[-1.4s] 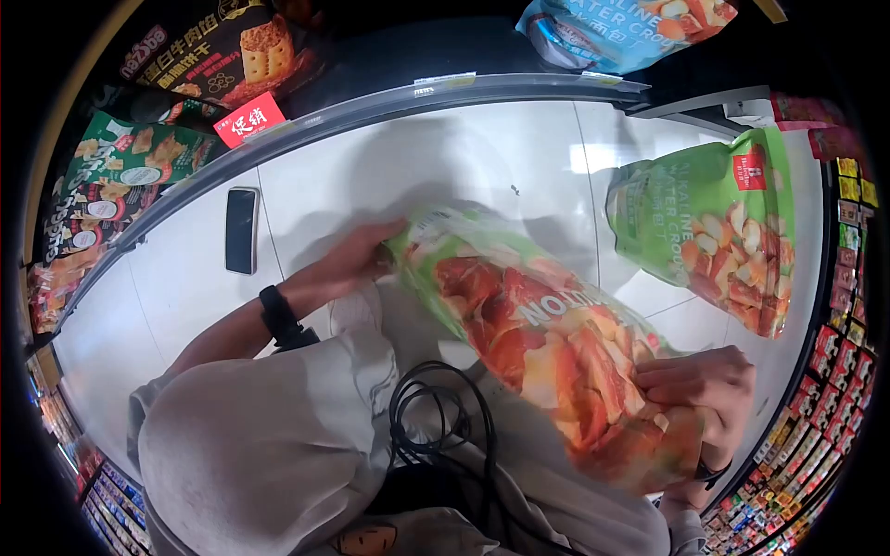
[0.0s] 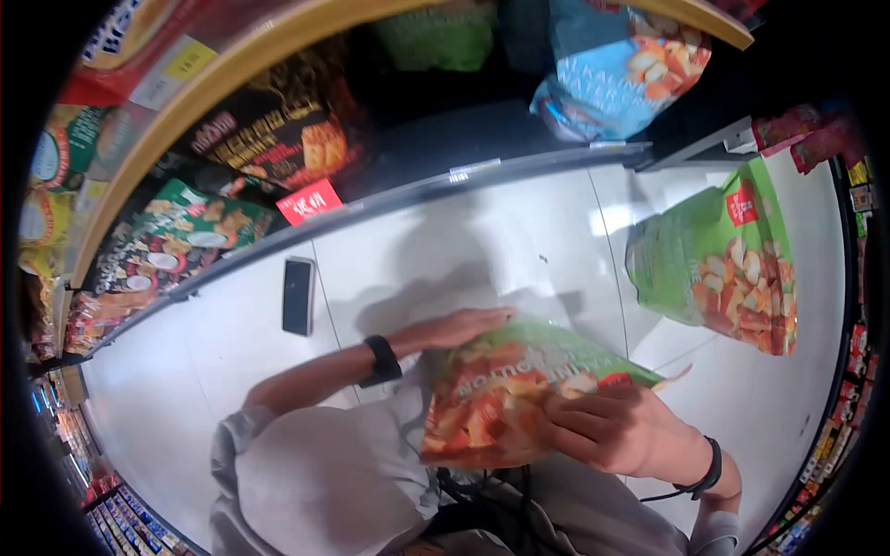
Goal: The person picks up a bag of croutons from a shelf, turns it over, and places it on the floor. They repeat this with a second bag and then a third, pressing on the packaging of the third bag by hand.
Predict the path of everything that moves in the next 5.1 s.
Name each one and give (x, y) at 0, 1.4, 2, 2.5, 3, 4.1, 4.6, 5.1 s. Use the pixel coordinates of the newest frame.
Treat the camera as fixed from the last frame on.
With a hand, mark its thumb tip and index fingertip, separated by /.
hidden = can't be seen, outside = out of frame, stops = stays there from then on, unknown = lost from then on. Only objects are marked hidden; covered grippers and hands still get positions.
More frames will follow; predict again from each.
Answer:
green crouton bag: (517, 389) (584, 372) (583, 368) (566, 375) (557, 384) (572, 376) (688, 263) (666, 262)
green crouton bag: (434, 35) (434, 35) (440, 17) (453, 27) (482, 52) (477, 71) (464, 75) (525, 143)
left hand: (502, 318)/(511, 310) outside outside (461, 51)/outside (496, 116)/(526, 63) (489, 89)/(480, 84) (430, 89)/(458, 68) (497, 207)/(525, 207)
right hand: (581, 437)/(568, 423) (666, 406)/(677, 393) (664, 400)/(676, 391) (652, 410)/(666, 399) (649, 412)/(662, 407) (672, 418)/(681, 415) (741, 328)/(751, 341) (720, 328)/(746, 302)

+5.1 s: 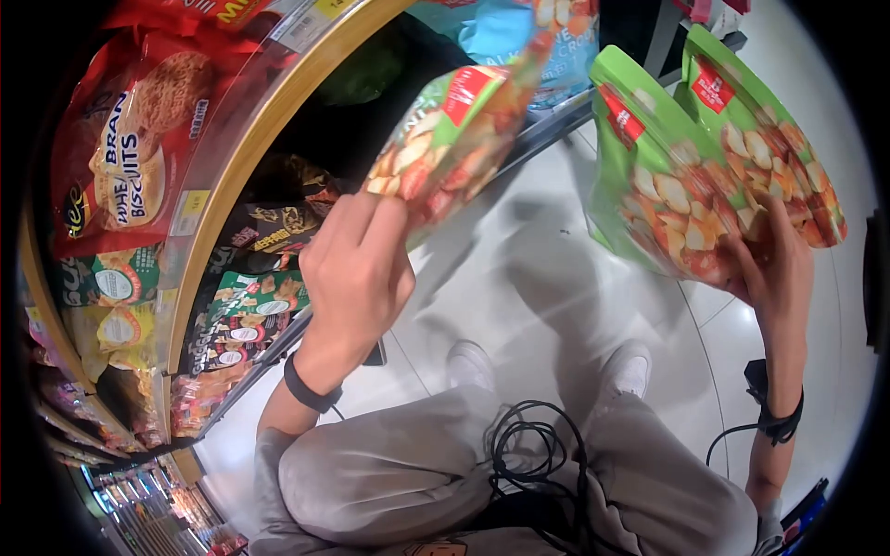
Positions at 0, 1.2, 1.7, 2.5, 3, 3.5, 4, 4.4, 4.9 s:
green crouton bag: (661, 188) (677, 229) stops
green crouton bag: (448, 146) (452, 318) (463, 290) (476, 311) (451, 315) (453, 344) (471, 264) (501, 245) (500, 278)
left hand: (387, 219)/(395, 212) (243, 284)/(238, 284) (265, 246)/(258, 242) (413, 284)/(389, 278) (348, 286)/(350, 271) (422, 337)/(422, 317) (433, 324)/(439, 313) (433, 302)/(447, 283) (389, 325)/(406, 305)
right hand: (737, 237)/(755, 193) (579, 354)/(573, 280) (600, 313)/(607, 297) (559, 337)/(561, 311) (550, 337)/(559, 325) (561, 332)/(556, 325) (565, 333)/(563, 329) (567, 298)/(559, 308) (579, 313)/(573, 338)

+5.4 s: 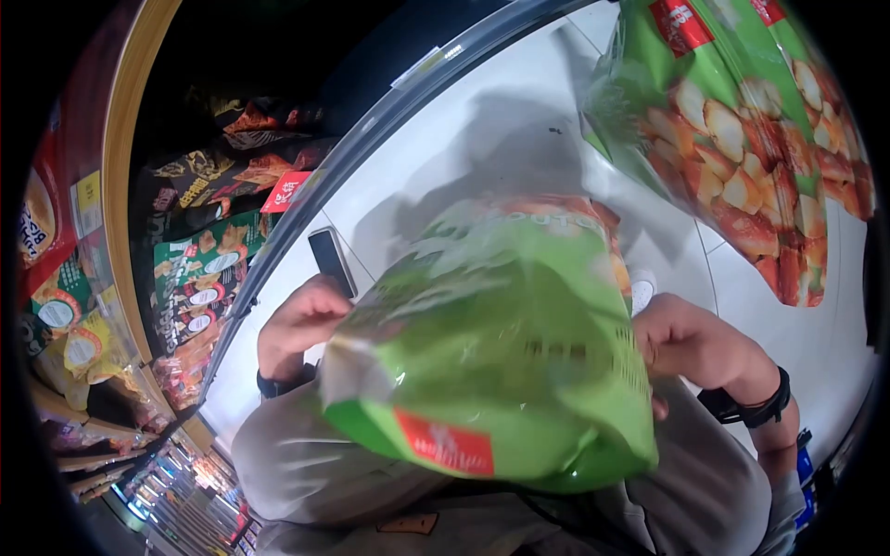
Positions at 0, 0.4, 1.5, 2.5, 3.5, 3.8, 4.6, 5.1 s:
green crouton bag: (494, 334) (495, 288) (493, 291) (482, 294) (477, 318) (478, 319) (482, 330) (493, 323)
left hand: (338, 325)/(352, 312) (380, 254)/(388, 255) (422, 251)/(441, 231) (439, 287)/(431, 221) (451, 271)/(456, 254) (452, 271)/(459, 256) (465, 273)/(464, 270) (475, 265)/(469, 269)
right hand: (620, 341)/(631, 391) (609, 259)/(614, 307) (625, 280)/(579, 222) (571, 302)/(549, 227) (507, 340)/(502, 271) (516, 333)/(503, 269) (522, 293)/(511, 247) (518, 309)/(530, 274)

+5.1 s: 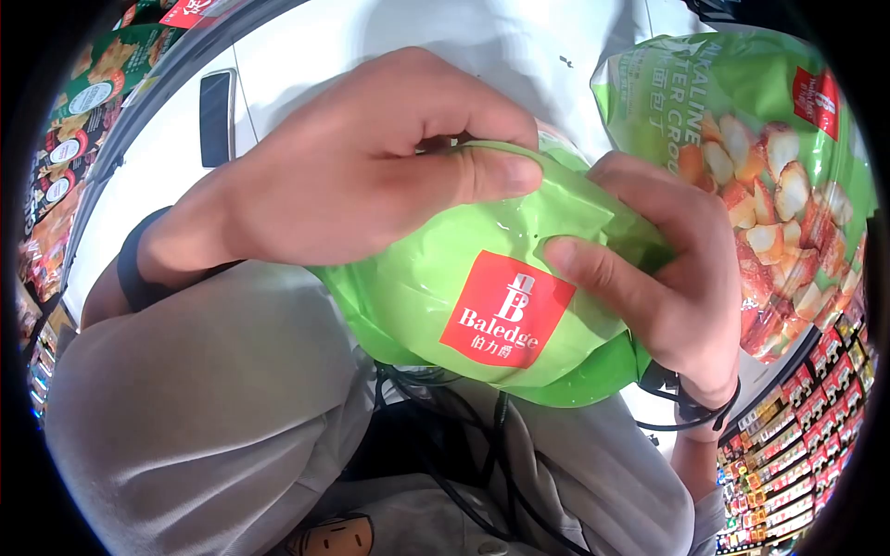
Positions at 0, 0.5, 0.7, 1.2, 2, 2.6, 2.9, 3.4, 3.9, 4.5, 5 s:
green crouton bag: (501, 271) (491, 261) (490, 260) (490, 269) (521, 175) (636, 65) (620, 46) (640, 59) (623, 54) (607, 71) (587, 86)
left hand: (517, 165)/(479, 165) (535, 167)/(515, 147) (533, 165)/(516, 148) (489, 239)/(504, 182) (445, 42)/(431, 2) (461, 161)/(503, 1) (431, 27)/outside (365, 26)/(369, 1) (385, 125)/(485, 44) (372, 119)/(472, 18) (376, 119)/(471, 32)
right hand: (556, 265)/(579, 215) (552, 231)/(559, 222) (554, 237)/(559, 225) (558, 234)/(560, 218) (621, 362)/(658, 214) (700, 216)/(739, 200) (722, 149)/(741, 147) (725, 195)/(748, 189) (662, 252)/(713, 195) (688, 222)/(712, 189) (674, 234)/(661, 170)

